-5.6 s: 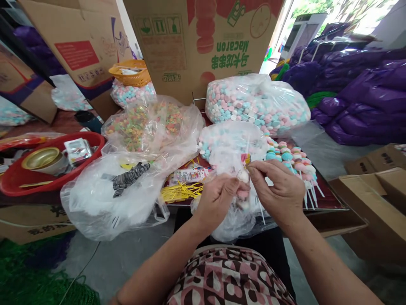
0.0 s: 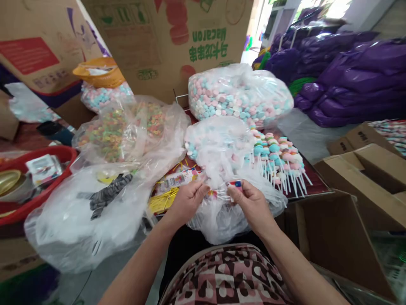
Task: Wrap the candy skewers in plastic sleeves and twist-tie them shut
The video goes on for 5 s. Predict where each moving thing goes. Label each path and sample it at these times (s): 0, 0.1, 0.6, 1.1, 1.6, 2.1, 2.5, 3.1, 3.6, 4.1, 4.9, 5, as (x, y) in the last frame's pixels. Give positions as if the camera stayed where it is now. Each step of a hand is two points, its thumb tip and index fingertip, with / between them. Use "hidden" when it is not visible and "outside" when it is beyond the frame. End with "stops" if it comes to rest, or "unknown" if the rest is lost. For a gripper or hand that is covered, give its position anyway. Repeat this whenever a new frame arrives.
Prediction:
candy skewer with blue bottom marshmallow: hidden hidden hidden hidden (286, 145) (271, 189) (259, 193) (260, 200) (252, 200) (249, 188) (234, 178) (232, 177)
printed clear plastic sleeve: (219, 190) (222, 195) (236, 190) (236, 177) (217, 177) (226, 182) (227, 186) (233, 196) (238, 195) (238, 172) (227, 160) (224, 158)
left hand: (209, 185)/(199, 198) (214, 188)/(205, 199) (239, 190)/(233, 192) (220, 177)/(219, 186) (209, 173)/(211, 181) (213, 176)/(214, 181) (216, 180)/(215, 185) (224, 184)/(222, 185) (233, 188)/(229, 187) (246, 170)/(223, 136) (245, 168)/(247, 176) (250, 180)/(249, 174)
right hand: (229, 185)/(231, 195) (231, 186)/(232, 192) (255, 178)/(261, 204) (281, 150)/(281, 152) (290, 160)/(287, 164) (294, 210)/(288, 208) (294, 213)/(290, 207) (299, 208)/(293, 203) (286, 212)/(282, 215) (268, 207)/(262, 211) (247, 201)/(241, 211) (247, 200)/(241, 209)

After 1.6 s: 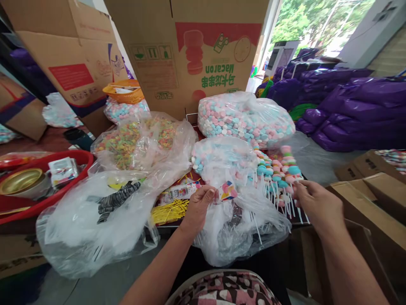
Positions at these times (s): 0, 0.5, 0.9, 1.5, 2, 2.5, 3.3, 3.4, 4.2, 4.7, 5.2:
candy skewer with blue bottom marshmallow: (290, 167) (275, 210) (264, 213) (264, 221) (256, 220) (253, 207) (239, 195) (237, 193) (227, 199) (225, 188) (224, 190)
printed clear plastic sleeve: (223, 192) (231, 199) (232, 203) (237, 213) (242, 213) (243, 189) (233, 177) (230, 175) (220, 178) (221, 179) (222, 187)
left hand: (215, 188)/(216, 195) (219, 191)/(219, 196) (221, 195)/(220, 200) (229, 200)/(227, 201) (237, 205)/(234, 204) (250, 188)/(231, 156) (250, 186)/(252, 194) (254, 198)/(253, 192) (228, 177)/(228, 184) (244, 195)/(241, 196) (236, 187)/(232, 197)
right hand: (295, 182)/(292, 186) (298, 233)/(293, 232) (299, 238)/(295, 231) (303, 232)/(298, 228) (291, 236)/(287, 239) (272, 228)/(266, 232) (251, 220)/(245, 230) (251, 219)/(244, 227) (243, 226)/(238, 238) (243, 222)/(237, 227) (238, 220)/(233, 229)

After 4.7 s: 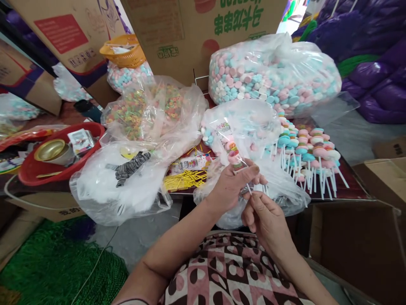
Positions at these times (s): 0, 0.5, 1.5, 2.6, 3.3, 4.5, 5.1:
candy skewer with blue bottom marshmallow: (235, 158) (234, 160) (249, 145) (258, 185) (172, 154) (169, 159) (194, 157)
printed clear plastic sleeve: (232, 148) (232, 157) (249, 145) (258, 185) (172, 154) (169, 159) (194, 157)
gold twist tie: hidden hidden hidden hidden hidden (195, 162) (197, 173)
left hand: (260, 165)/(254, 167) (250, 156)/(243, 168) (250, 177)/(248, 181) (252, 211)/(255, 224) (176, 170)/(181, 178) (176, 170)/(179, 178) (195, 172)/(194, 183)
right hand: (253, 193)/(245, 198) (248, 192)/(240, 199) (256, 187)/(249, 195) (263, 188)/(245, 171) (193, 168)/(190, 167) (203, 169)/(203, 170) (201, 176)/(200, 177)

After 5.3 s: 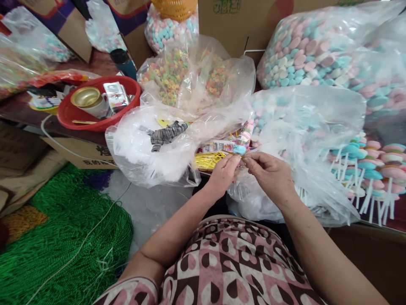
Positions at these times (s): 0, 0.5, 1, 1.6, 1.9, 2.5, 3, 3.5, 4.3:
candy skewer with blue bottom marshmallow: (244, 138) (276, 157) (267, 144) (262, 140) (260, 138) (263, 138) (289, 153) (271, 145) (298, 164)
printed clear plastic sleeve: (244, 138) (278, 155) (268, 142) (262, 138) (260, 138) (264, 137) (291, 153) (271, 145) (299, 162)
gold twist tie: (243, 158) (260, 173) (259, 162) (254, 156) (255, 154) (254, 152) (258, 156) (288, 128) hidden
left hand: (239, 156)/(240, 166) (257, 174)/(253, 184) (259, 158)/(256, 174) (254, 154)/(250, 163) (255, 151)/(250, 159) (254, 155)/(249, 162) (253, 153)/(262, 146) (287, 165)/(309, 190) (300, 181)/(296, 177)
right hand: (246, 159)/(242, 160) (262, 173)/(249, 158) (258, 159)/(261, 168) (258, 156)/(255, 162) (256, 160)/(252, 152) (259, 154)/(254, 157) (258, 157)/(265, 161) (299, 133)/(293, 136) (291, 177)/(287, 182)

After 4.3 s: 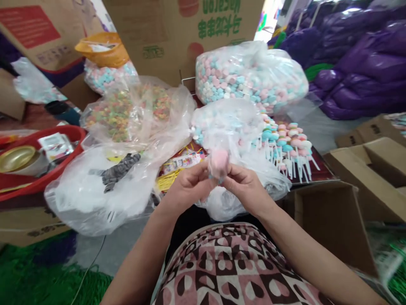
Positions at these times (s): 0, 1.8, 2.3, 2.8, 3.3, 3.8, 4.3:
printed clear plastic sleeve: hidden (215, 155) (234, 171) (243, 167) (245, 166) (242, 155) (231, 151)
left hand: (218, 179)/(223, 175) (205, 159)/(209, 158) (230, 174)/(224, 176) (235, 168)/(227, 177) (235, 164)/(230, 174) (228, 159)/(226, 166) (218, 155)/(220, 158)

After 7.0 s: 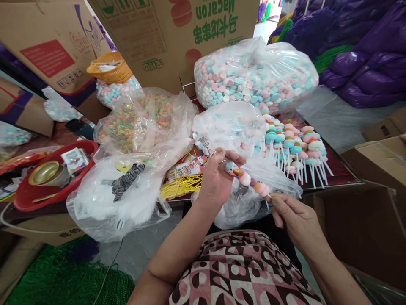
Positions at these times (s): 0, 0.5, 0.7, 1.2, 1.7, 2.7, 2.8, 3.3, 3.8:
printed clear plastic sleeve: (214, 155) (219, 152) (224, 148) (226, 154) (225, 156) (230, 156) (231, 156) (226, 159) (219, 161)
candy skewer with pink bottom marshmallow: (247, 179) (241, 177) (241, 174) (236, 178) (231, 168) (231, 160) (232, 158) (228, 162) (220, 164)
left hand: (224, 150)/(226, 155) (240, 152)/(236, 159) (246, 157)/(244, 161) (241, 157)/(243, 170) (251, 177)/(250, 174) (246, 177)/(247, 181) (244, 178)/(242, 188) (246, 185)/(241, 197) (240, 171)/(239, 158)
right hand: (271, 197)/(265, 200) (260, 198)/(256, 206) (256, 197)/(252, 203) (247, 193)/(243, 204) (242, 195)/(239, 204) (243, 188)/(240, 198) (243, 188)/(239, 194) (244, 190)/(238, 175) (242, 197)/(235, 181)

